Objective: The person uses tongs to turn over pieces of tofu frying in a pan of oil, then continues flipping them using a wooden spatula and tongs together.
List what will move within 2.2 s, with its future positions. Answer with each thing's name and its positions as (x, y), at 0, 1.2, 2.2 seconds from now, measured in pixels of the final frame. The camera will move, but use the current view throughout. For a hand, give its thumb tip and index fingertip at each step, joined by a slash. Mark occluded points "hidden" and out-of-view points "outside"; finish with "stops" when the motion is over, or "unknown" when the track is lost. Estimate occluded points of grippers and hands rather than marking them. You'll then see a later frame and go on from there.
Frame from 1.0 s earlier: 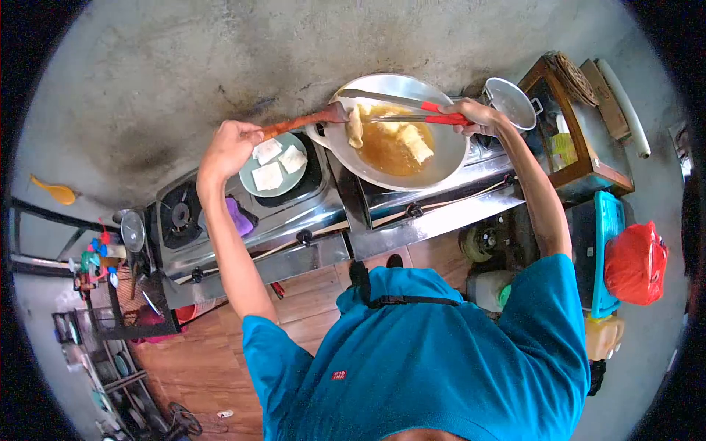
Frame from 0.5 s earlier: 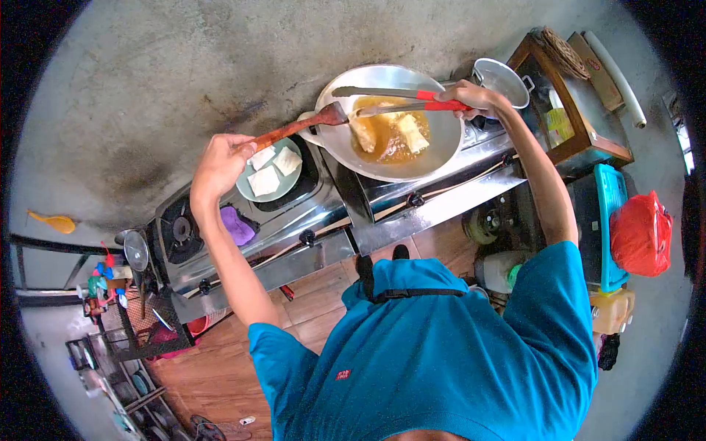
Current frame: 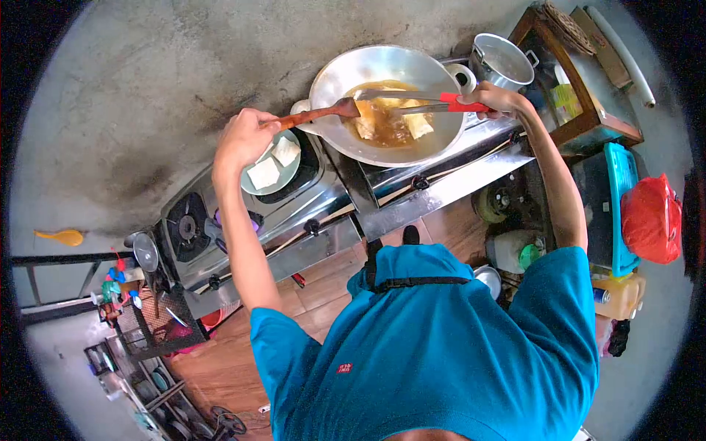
wooden spatula: (314, 114) hidden (334, 107)
metal tongs with red grips: (430, 101) (433, 106) (473, 100)
right hand: (458, 99)/(467, 111) (460, 100)/(468, 118) (509, 96)/(515, 109)

